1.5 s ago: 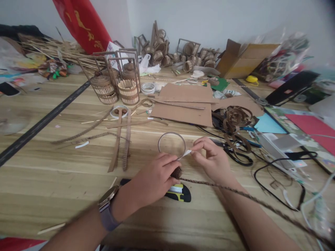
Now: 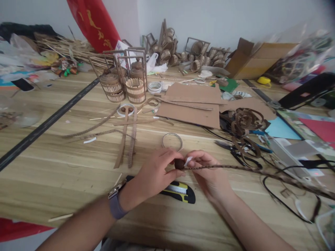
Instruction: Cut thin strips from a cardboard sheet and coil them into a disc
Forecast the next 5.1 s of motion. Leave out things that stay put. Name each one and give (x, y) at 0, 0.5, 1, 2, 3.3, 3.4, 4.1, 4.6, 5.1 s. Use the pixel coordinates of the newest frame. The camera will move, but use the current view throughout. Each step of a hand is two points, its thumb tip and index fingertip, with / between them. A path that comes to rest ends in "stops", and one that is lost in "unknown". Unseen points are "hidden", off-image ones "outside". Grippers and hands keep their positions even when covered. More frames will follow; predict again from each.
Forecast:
left hand: (181, 171)/(185, 163) (186, 175)/(185, 166) (187, 176)/(184, 167) (184, 175)/(183, 170) (183, 173)/(188, 165) (184, 172)/(188, 166) (179, 172)/(175, 171) (175, 169)/(173, 172) (175, 168)/(182, 164)
right hand: (187, 163)/(188, 159) (190, 165)/(190, 161) (189, 164)/(189, 162) (186, 167)/(186, 164) (187, 168)/(187, 169) (188, 168)/(187, 167) (185, 169)/(184, 163) (185, 166)/(187, 166) (181, 168)/(181, 164)

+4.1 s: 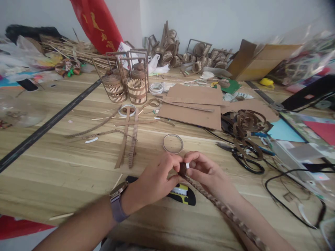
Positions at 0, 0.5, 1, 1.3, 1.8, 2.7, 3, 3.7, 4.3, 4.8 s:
left hand: (179, 173)/(176, 173) (175, 170)/(174, 173) (176, 169)/(183, 165) (182, 170)/(188, 165) (176, 167)/(180, 161) (175, 167)/(179, 163) stops
right hand: (186, 170)/(185, 164) (186, 168)/(188, 167) (182, 169)/(181, 165) (182, 173)/(183, 161) (185, 168)/(182, 172) (184, 167)/(182, 174) (185, 168)/(184, 174) (183, 165)/(181, 169) stops

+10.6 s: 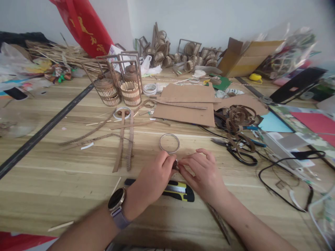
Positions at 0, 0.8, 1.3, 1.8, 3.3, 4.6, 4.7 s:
small piece of white tape: (177, 163) (190, 154) stops
left hand: (171, 167)/(173, 162) (172, 169)/(185, 154) (172, 167)/(176, 149) (175, 169)/(182, 157) (174, 161)/(177, 160) (169, 162)/(179, 161) (169, 164)/(179, 163)
right hand: (182, 162)/(179, 166) (193, 154)/(194, 157) (189, 155)/(186, 153) (187, 167)/(189, 167) (183, 163)/(182, 166) (181, 167)/(175, 162) (183, 167)/(174, 162)

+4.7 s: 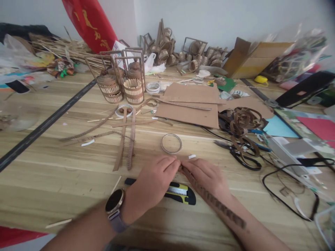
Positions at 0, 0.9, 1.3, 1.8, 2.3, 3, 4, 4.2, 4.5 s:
left hand: (171, 165)/(181, 164) (171, 163)/(183, 161) (178, 165)/(185, 158) (175, 163)/(181, 161) (170, 167)/(175, 168) (181, 166)/(184, 156) (177, 167)/(182, 153) (175, 167)/(181, 155) (176, 167)/(179, 157)
right hand: (185, 169)/(176, 164) (184, 167)/(179, 164) (184, 167)/(182, 164) (186, 165)/(182, 162) (184, 168)/(177, 165) (183, 165)/(181, 165) (180, 164)/(187, 175) stops

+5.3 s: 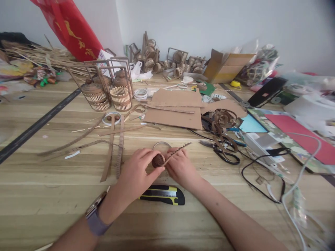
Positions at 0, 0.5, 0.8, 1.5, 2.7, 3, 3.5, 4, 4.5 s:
coiled corrugated cardboard strip: (158, 161) (163, 179) (164, 178) (162, 171) (163, 164) (164, 165) stops
thin roll of double-sided tape: (162, 151) (162, 157) (162, 154) (157, 150) (149, 151) stops
left hand: (160, 164)/(161, 156) (165, 189)/(169, 174) (167, 186)/(169, 170) (165, 176)/(166, 164) (168, 172)/(168, 155) (170, 174)/(168, 156) (171, 174)/(171, 154) (173, 175)/(170, 156) (170, 172)/(170, 157)
right hand: (165, 161)/(159, 157) (171, 162)/(167, 159) (176, 156)/(176, 141) (185, 149)/(180, 145) (177, 158)/(176, 158) (175, 163)/(174, 161) (173, 165)/(173, 163) (169, 166)/(170, 160) (170, 167)/(173, 155)

